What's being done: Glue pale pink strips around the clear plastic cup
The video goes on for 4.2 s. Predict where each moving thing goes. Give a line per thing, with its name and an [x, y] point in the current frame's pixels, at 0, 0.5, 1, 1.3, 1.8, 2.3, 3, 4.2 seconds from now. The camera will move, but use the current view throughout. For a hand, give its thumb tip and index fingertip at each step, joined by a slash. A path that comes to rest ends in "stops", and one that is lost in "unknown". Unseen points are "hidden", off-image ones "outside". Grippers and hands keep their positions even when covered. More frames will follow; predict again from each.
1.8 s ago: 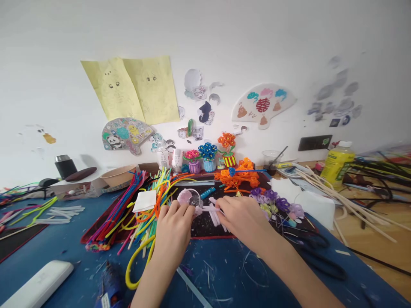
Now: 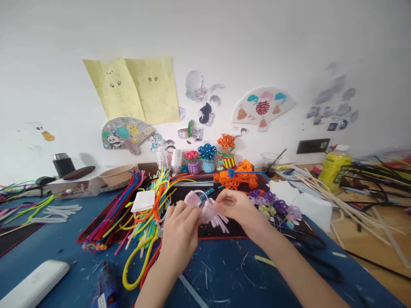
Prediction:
clear plastic cup with pale pink strips: [198, 205] [209, 226] [209, 230] [209, 231] [208, 233] [205, 230] [206, 234] [205, 230]
pale pink pipe cleaner strip: [210, 208] [218, 222] [218, 226] [218, 227] [217, 229] [215, 225] [214, 232] [210, 233]
left hand: [198, 216]/[201, 225] [205, 218]/[209, 222] [206, 221]/[211, 224] [206, 220]/[210, 226] [205, 221]/[211, 225] [201, 218]/[206, 224] [203, 221]/[203, 232] [206, 219]/[203, 228]
right hand: [208, 208]/[218, 207] [209, 207]/[209, 199] [208, 212]/[209, 213] [208, 211]/[210, 212] [205, 215]/[209, 214] [212, 248]/[204, 202] [210, 225]/[205, 219] [212, 226]/[217, 230]

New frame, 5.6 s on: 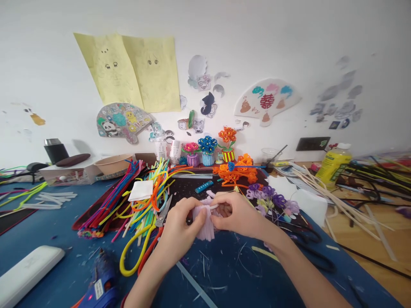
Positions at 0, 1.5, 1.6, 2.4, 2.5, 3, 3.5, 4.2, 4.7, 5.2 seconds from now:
clear plastic cup with pale pink strips: [205, 220] [206, 218] [206, 218] [207, 218] [207, 218] [206, 218] [203, 217] [205, 213] [208, 211] [210, 211]
pale pink pipe cleaner strip: [211, 222] [212, 218] [212, 218] [212, 220] [213, 220] [211, 216] [208, 217] [210, 211] stops
left hand: [205, 209]/[203, 218] [208, 220]/[210, 206] [208, 219]/[210, 207] [207, 211]/[209, 205] [207, 210]/[209, 205] [204, 206]/[206, 205] [202, 205]/[203, 205] [210, 226]/[208, 198] [214, 225]/[216, 198] [219, 229]/[216, 195]
right hand: [211, 221]/[212, 220] [212, 222]/[208, 214] [212, 223]/[207, 214] [208, 209]/[205, 213] [207, 210]/[205, 214] [206, 225]/[204, 209] [207, 229]/[204, 212] [212, 233]/[203, 205] [212, 212]/[204, 197] [209, 219]/[207, 189]

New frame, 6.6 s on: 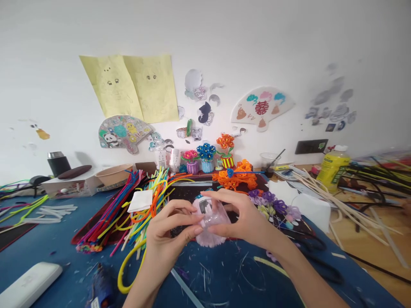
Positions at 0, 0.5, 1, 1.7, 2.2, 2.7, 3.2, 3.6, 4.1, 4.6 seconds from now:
clear plastic cup with pale pink strips: [210, 220] [210, 220] [211, 206] [194, 211] [192, 213] stops
pale pink pipe cleaner strip: hidden hidden hidden hidden [219, 215] [202, 216] [199, 217] [202, 218] [200, 213] [199, 214]
left hand: [201, 228]/[203, 222] [203, 228]/[199, 238] [200, 219]/[204, 202] [192, 214]/[191, 214] [193, 214]/[194, 210] [198, 212]/[198, 218] [204, 218]/[201, 236] [204, 220]/[202, 239] [197, 217]/[193, 227] [192, 214]/[189, 222]
right hand: [208, 234]/[201, 196] [209, 233]/[202, 198] [210, 214]/[209, 188] [217, 215]/[206, 192] [224, 216]/[223, 219] [200, 217]/[205, 217] [199, 218]/[198, 217] [203, 218]/[204, 222] [207, 208]/[209, 211] [205, 216]/[204, 217]

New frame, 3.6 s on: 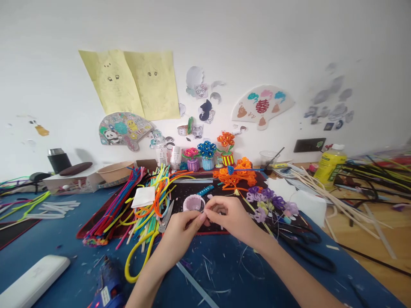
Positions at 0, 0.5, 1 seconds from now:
left hand: [206, 215]/[205, 232] [200, 211]/[196, 221] [196, 209]/[192, 217]
right hand: [206, 213]/[206, 216] [210, 204]/[211, 206] [208, 211]/[207, 212]

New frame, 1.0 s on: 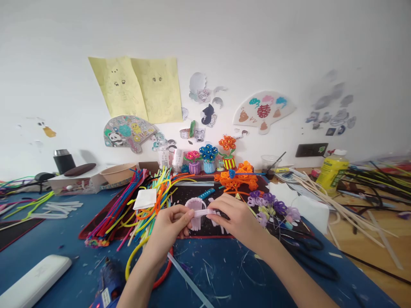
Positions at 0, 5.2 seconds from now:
pale pink pipe cleaner strip: [203, 212] [179, 237]
right hand: [209, 214]/[208, 215] [194, 241]/[193, 242]

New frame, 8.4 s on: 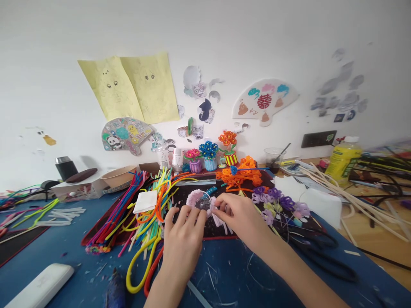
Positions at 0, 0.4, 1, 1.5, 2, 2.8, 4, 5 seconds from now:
clear plastic cup with pale pink strips: [199, 204] [199, 204] [192, 202] [186, 201] [191, 198] [194, 199] [193, 203] [207, 227]
pale pink pipe cleaner strip: [213, 205] [221, 234] [218, 237] [218, 204] [209, 197] [208, 201] [208, 204] [218, 224]
left hand: [198, 219]/[205, 217] [198, 218]/[204, 216] [190, 216]/[198, 213] [190, 213]/[193, 213] [197, 214]/[200, 210] [200, 216]/[203, 210] [200, 220]/[205, 214] [199, 212]/[203, 217]
right hand: [216, 210]/[216, 210] [221, 209]/[217, 207] [236, 242]/[233, 243] [225, 219]/[227, 224] [210, 207]/[216, 211] [210, 212]/[213, 214] [207, 207]/[207, 208] [208, 211]/[207, 212]

